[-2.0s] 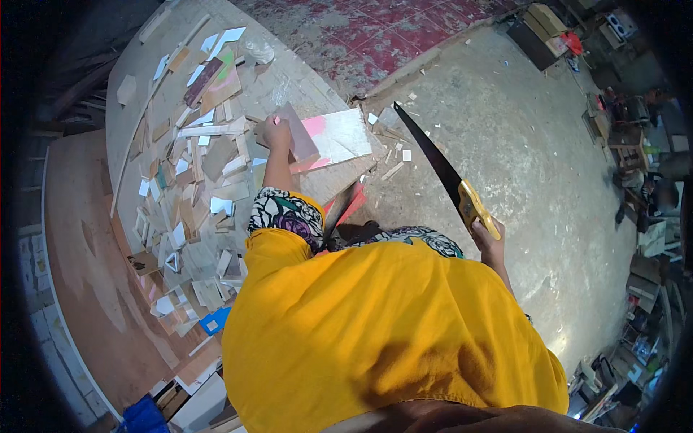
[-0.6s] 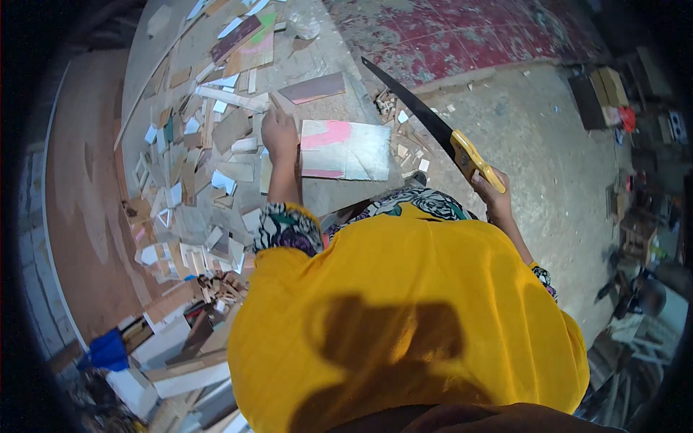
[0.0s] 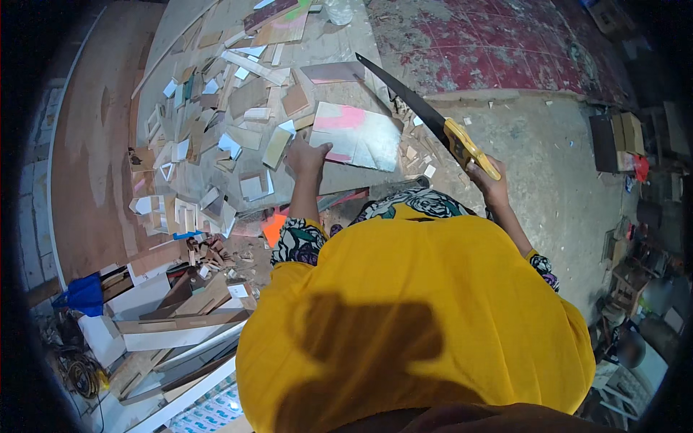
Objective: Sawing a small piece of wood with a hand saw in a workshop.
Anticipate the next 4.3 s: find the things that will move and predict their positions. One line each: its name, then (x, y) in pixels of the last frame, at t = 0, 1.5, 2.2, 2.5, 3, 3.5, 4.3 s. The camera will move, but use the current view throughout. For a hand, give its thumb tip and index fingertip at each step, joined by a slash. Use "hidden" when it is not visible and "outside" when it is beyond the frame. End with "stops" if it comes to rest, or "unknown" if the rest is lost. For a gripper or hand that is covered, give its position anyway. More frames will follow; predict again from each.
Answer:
hand saw with yellow handle: (435, 122) (456, 159) (408, 180) (398, 184) (398, 185) (400, 184) (410, 196)
white board with pink paint: (355, 136) (364, 134) (381, 141) (377, 140) stops
left hand: (328, 145)/(302, 134) (323, 138)/(320, 133) (368, 145)/(352, 121) (364, 146)/(351, 124) (355, 141)/(344, 122) (359, 140)/(348, 121) (363, 141)/(349, 121)
right hand: (467, 165)/(470, 169) (476, 207)/(476, 209) (426, 229)/(430, 229) (412, 243)/(421, 243) (414, 240)/(421, 238) (417, 237)/(422, 238) (429, 249)/(435, 250)

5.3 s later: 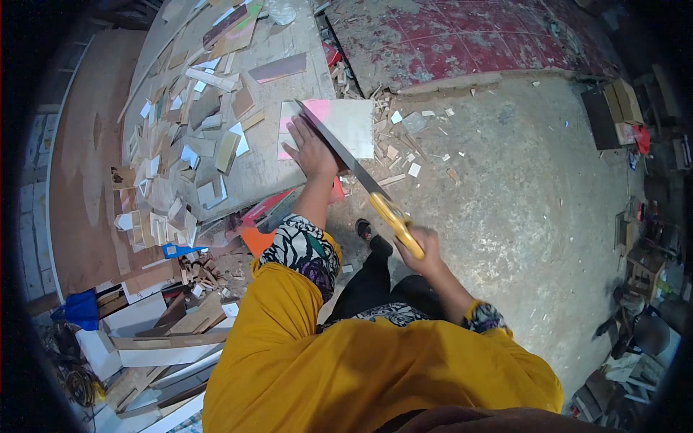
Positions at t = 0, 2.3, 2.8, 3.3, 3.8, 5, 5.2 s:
hand saw with yellow handle: (363, 178) (358, 177) (356, 173) (371, 196) (366, 197) (365, 200) (371, 207)
right hand: (395, 237)/(404, 240) (391, 245)/(395, 245) (386, 238)/(393, 241) (400, 263)/(407, 266) (388, 260)/(395, 260) (382, 268)/(392, 266) (393, 275)/(400, 273)

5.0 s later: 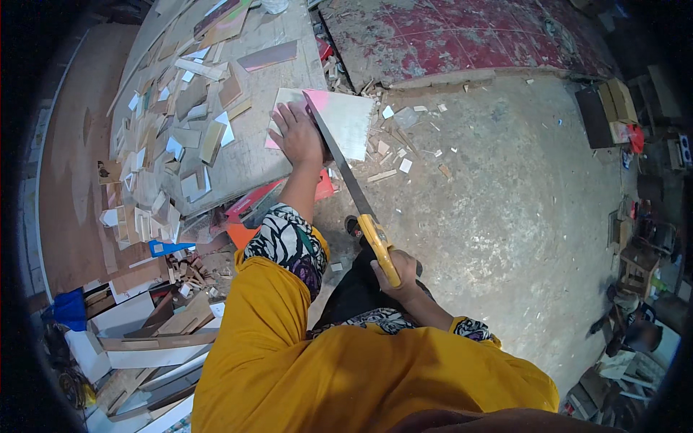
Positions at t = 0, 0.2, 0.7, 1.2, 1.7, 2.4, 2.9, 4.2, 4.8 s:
hand saw with yellow handle: (355, 193) (362, 200) (371, 204) (379, 213) (359, 191) (345, 161) (344, 170) (361, 184) (341, 150)
right hand: (373, 264)/(383, 263) (384, 272)/(392, 270) (397, 275)/(406, 277) (406, 280)/(413, 282) (387, 264)/(395, 264) (370, 233)/(377, 234) (368, 238)/(373, 235) (386, 244)/(393, 247) (372, 219)/(377, 219)

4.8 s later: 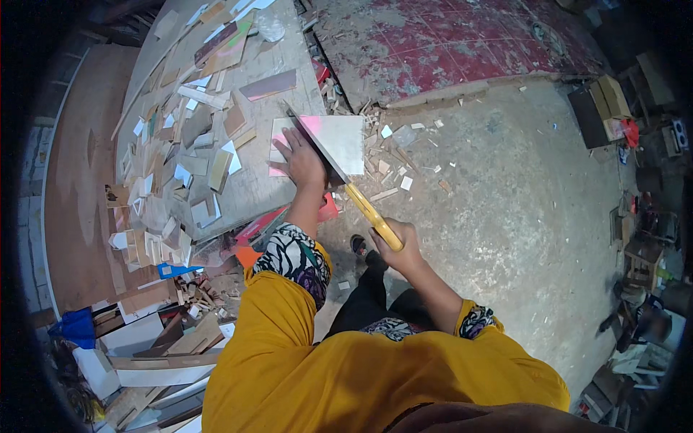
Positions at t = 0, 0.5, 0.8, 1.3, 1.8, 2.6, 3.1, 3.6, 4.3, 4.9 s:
hand saw with yellow handle: (342, 175) (344, 177) (340, 175) (343, 177) (358, 204) (362, 200) (369, 212) (359, 202) (345, 182) (359, 204)
right hand: (375, 239)/(379, 238) (378, 238)/(380, 239) (375, 235)/(378, 234) (373, 234)/(378, 233) (388, 262)/(392, 262) (395, 261)/(400, 264) (405, 272)/(411, 274) (388, 266)/(392, 263) (378, 244)/(382, 244) (387, 260)/(392, 260)

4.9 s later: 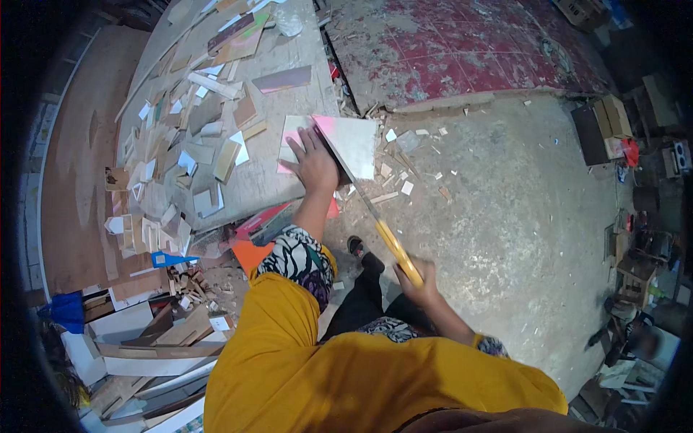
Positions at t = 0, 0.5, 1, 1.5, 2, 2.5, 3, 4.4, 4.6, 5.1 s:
hand saw with yellow handle: (368, 202) (377, 218) (374, 209) (369, 203) (381, 213) (366, 196) (366, 205) (372, 210) (357, 180) (370, 201)
right hand: (391, 260)/(396, 260) (400, 276)/(402, 274) (400, 272)/(404, 272) (398, 262)/(400, 261) (410, 273)/(415, 275) (392, 261)/(396, 262) (392, 269)/(396, 269) (397, 267)/(400, 264) (388, 246)/(391, 243) (398, 259)/(401, 260)

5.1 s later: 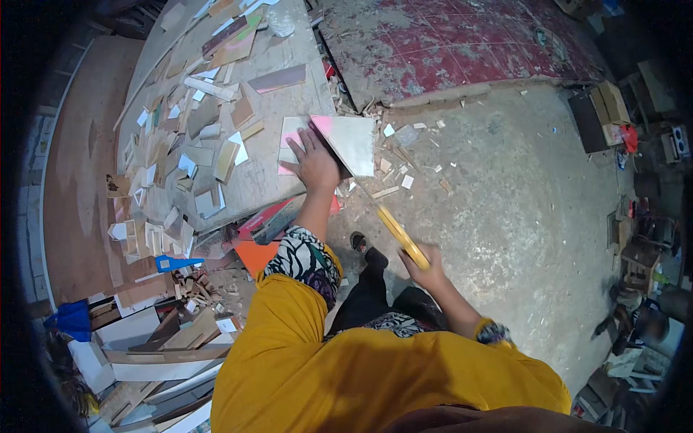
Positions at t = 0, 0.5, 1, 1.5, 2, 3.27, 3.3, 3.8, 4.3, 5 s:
hand saw with yellow handle: (369, 195) (371, 202) (362, 178) (360, 163) (402, 140) (421, 182) (423, 178) (387, 123) (374, 92) (384, 59)
white board with pink paint: (329, 144) (328, 146) (328, 143) (329, 142) (331, 141) (332, 145) (330, 146) (333, 150) (335, 131) (336, 90)
right hand: (400, 252)/(403, 253) (402, 255)/(403, 251) (396, 232)/(400, 232) (389, 209)/(393, 211) (434, 199)/(431, 198) (454, 231)/(455, 233) (455, 229)/(456, 229) (389, 145)/(398, 145) (382, 118)/(396, 113) (393, 88)/(405, 83)

